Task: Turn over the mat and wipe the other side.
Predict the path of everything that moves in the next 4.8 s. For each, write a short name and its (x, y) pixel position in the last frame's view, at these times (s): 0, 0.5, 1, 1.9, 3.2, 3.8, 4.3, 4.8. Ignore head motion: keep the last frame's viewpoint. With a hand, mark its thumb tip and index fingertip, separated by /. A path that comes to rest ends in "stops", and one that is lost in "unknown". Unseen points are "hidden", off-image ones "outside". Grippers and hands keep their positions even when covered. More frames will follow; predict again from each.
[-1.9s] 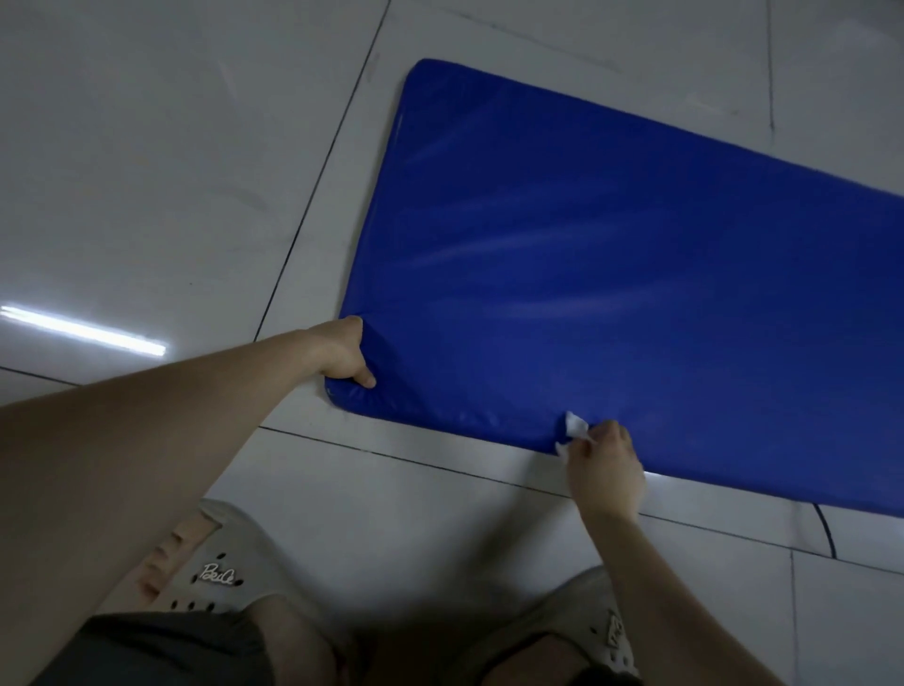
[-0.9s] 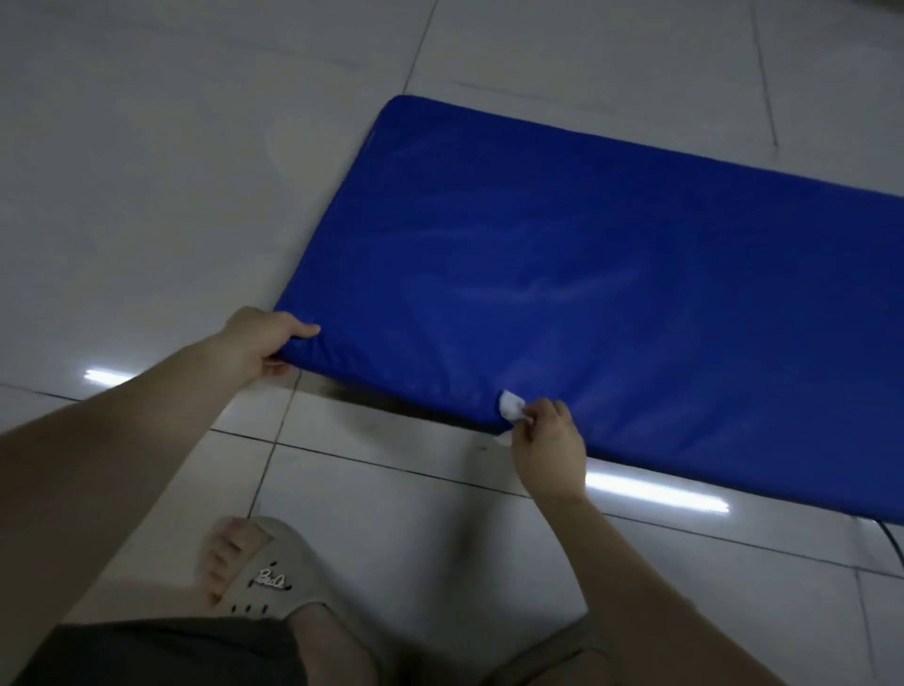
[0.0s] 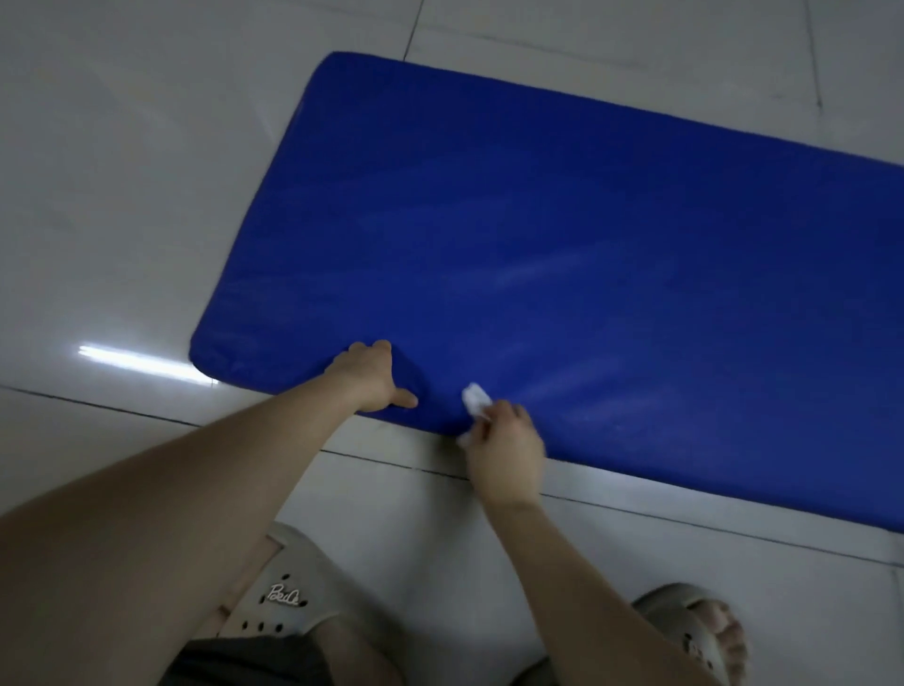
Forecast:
white wet wipe: (477, 406) (564, 432) (408, 387) (446, 403) (452, 400) (586, 418) (631, 443) (699, 461)
left hand: (419, 399)/(383, 361) (421, 398)/(386, 361) (409, 386)/(382, 355) (419, 395)/(381, 358) (419, 397)/(380, 360) (420, 396)/(383, 359) (419, 399)/(385, 365) (535, 451)/(519, 416)
right hand: (485, 418)/(489, 419) (573, 442)/(578, 459) (413, 402)/(415, 406) (458, 410)/(462, 414) (458, 421)/(467, 415) (579, 429)/(584, 437) (645, 441)/(648, 456) (711, 455)/(698, 472)

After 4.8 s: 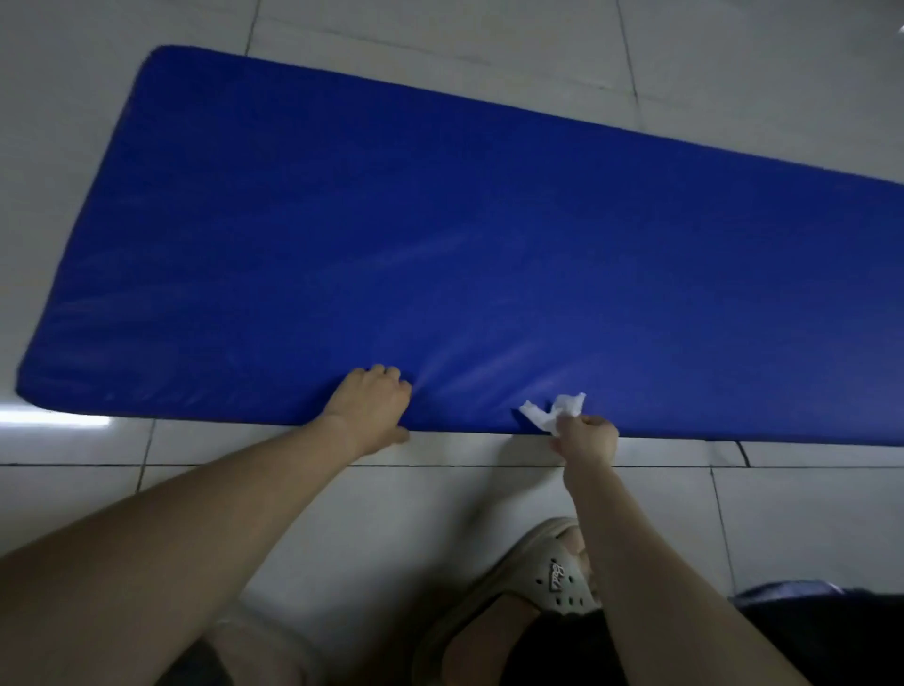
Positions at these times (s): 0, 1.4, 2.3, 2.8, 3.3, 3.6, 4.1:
blue exercise mat: (477, 265) (357, 226) stops
white wet wipe: (557, 413) (275, 391) (370, 384) (318, 384) (492, 389) (324, 378) (526, 368)
left hand: (412, 430)/(396, 400) (262, 391)/(215, 397) (258, 391)/(224, 393) (258, 391)/(224, 391) (259, 392)/(224, 392) (257, 391)/(218, 392) (404, 386)/(400, 374)
right hand: (564, 406)/(557, 423) (289, 392)/(295, 389) (379, 370)/(388, 370) (332, 383)/(344, 365) (500, 381)/(509, 395) (332, 385)/(339, 373) (545, 369)/(550, 373)

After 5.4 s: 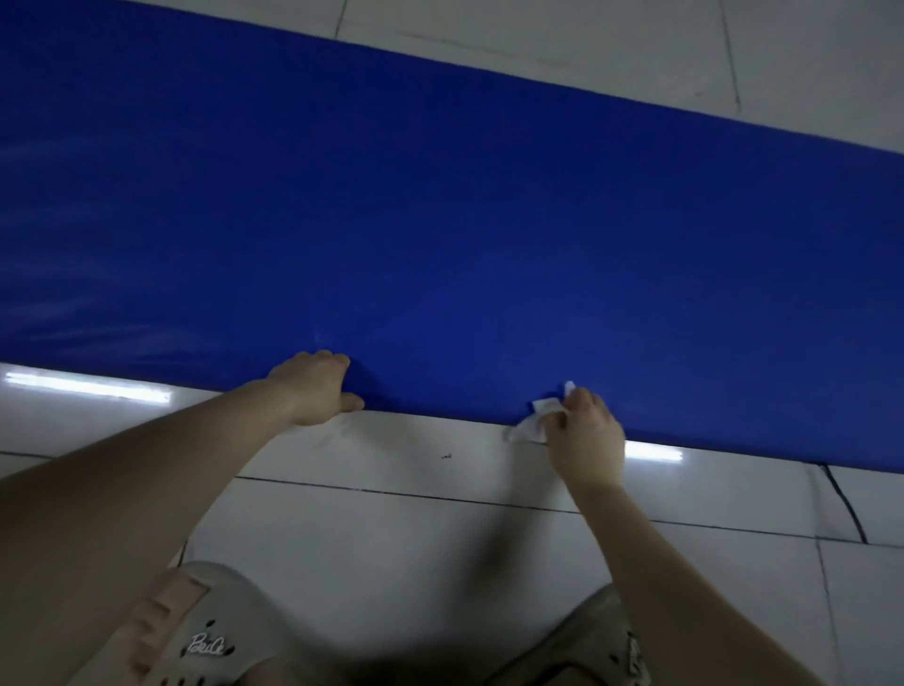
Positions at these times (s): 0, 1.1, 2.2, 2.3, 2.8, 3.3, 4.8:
white wet wipe: (544, 416) (381, 385) (453, 402) (521, 408) (384, 372) (521, 408) (496, 411)
right hand: (560, 409)/(567, 397) (397, 388)/(404, 373) (459, 418)/(464, 393) (526, 424)/(533, 396) (381, 404)/(383, 383) (525, 416)/(534, 416) (498, 407)/(512, 425)

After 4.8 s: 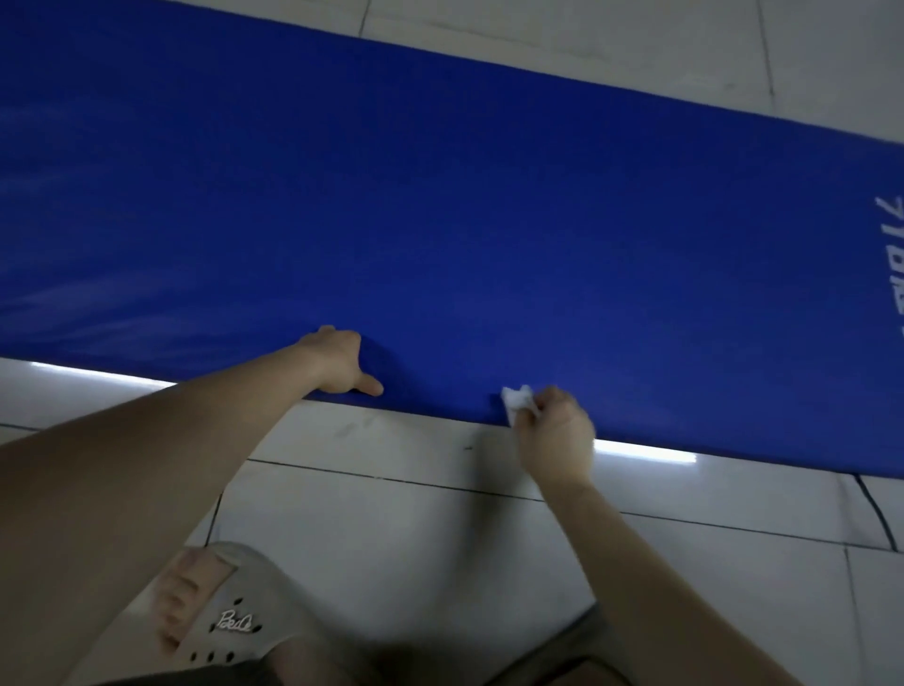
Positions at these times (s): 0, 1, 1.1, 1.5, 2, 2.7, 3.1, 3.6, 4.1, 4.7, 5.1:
white wet wipe: (520, 403) (380, 393) (374, 396) (567, 417) (394, 395) (547, 410) (404, 391) (585, 421) (406, 392) (636, 426) (642, 425)
left hand: (385, 388)/(353, 365) (382, 380)/(349, 361) (381, 380)/(350, 362) (385, 388)/(354, 362) (390, 389)/(353, 363) (388, 388)/(356, 364) (386, 385)/(350, 363) (387, 385)/(356, 360) (387, 386)/(352, 361) (419, 396)/(416, 385) (433, 395)/(441, 401)
right hand: (522, 400)/(536, 418) (398, 400)/(404, 399) (387, 394)/(400, 394) (577, 426)/(584, 430) (399, 384)/(412, 393) (555, 401)/(558, 421) (419, 398)/(416, 404) (590, 418)/(595, 434) (408, 394)/(417, 401) (641, 417)/(650, 433) (655, 419)/(651, 433)

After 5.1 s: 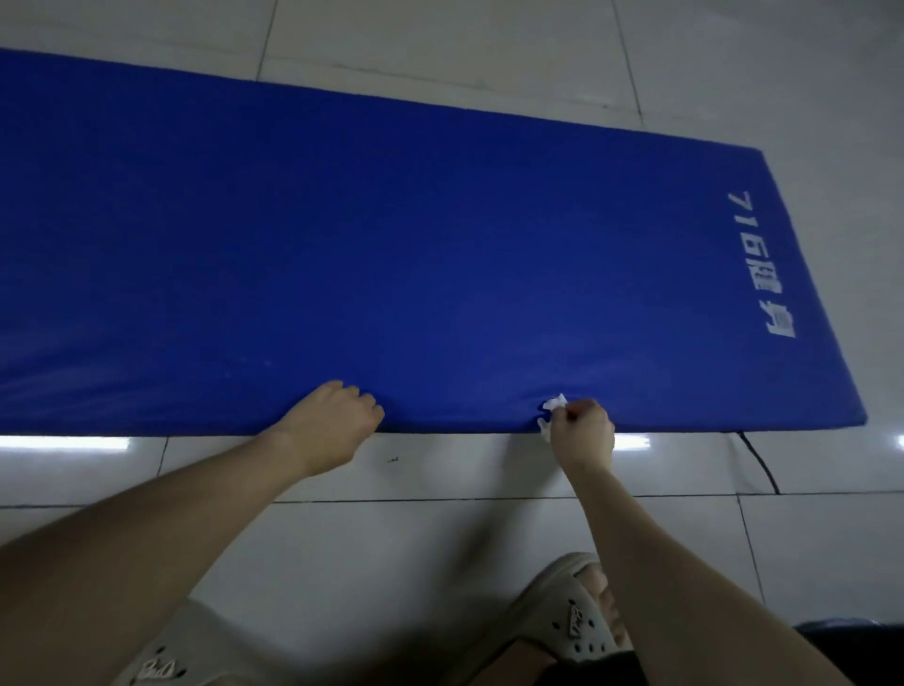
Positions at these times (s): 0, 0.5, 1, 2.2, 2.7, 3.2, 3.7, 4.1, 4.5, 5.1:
blue exercise mat: (335, 257) (335, 257) (335, 257) (335, 257) (335, 257) (335, 257) (335, 257) (335, 257) (335, 257) (296, 238)
white wet wipe: (552, 414) (395, 402) (344, 402) (396, 392) (458, 390) (327, 400) (466, 393) (364, 401) (533, 401) (502, 400)
left hand: (353, 414)/(363, 418) (200, 406)/(199, 409) (299, 401)/(264, 393) (302, 400)/(270, 374) (304, 400)/(272, 378) (304, 399)/(267, 379) (304, 399)/(272, 380) (303, 400)/(267, 383) (297, 398)/(273, 379) (377, 403)/(381, 409)
right hand: (562, 407)/(561, 421) (397, 398)/(405, 396) (352, 400)/(357, 399) (402, 390)/(404, 398) (464, 381)/(470, 404) (331, 395)/(339, 409) (468, 390)/(478, 404) (367, 387)/(382, 400) (540, 402)/(548, 414) (505, 402)/(503, 405)

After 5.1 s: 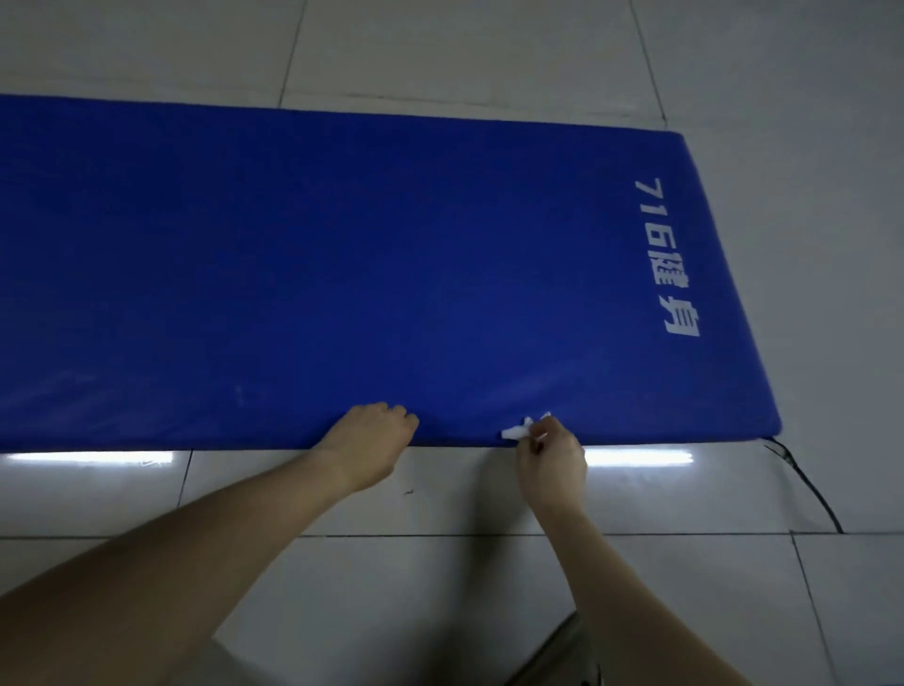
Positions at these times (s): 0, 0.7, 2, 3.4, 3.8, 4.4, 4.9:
blue exercise mat: (299, 274) (232, 269) stops
white wet wipe: (523, 429) (371, 414) (481, 429) (517, 433) (414, 419) (573, 431) (488, 430)
left hand: (393, 432)/(396, 439) (346, 432)/(329, 418) (352, 433)/(333, 411) (354, 432)/(335, 413) (354, 434)/(331, 414) (448, 451)/(418, 433) (461, 433)/(441, 417)
right hand: (525, 430)/(524, 434) (373, 422)/(371, 416) (465, 449)/(461, 453) (512, 437)/(514, 444) (411, 438)/(414, 436) (586, 429)/(585, 440) (483, 434)/(481, 438)

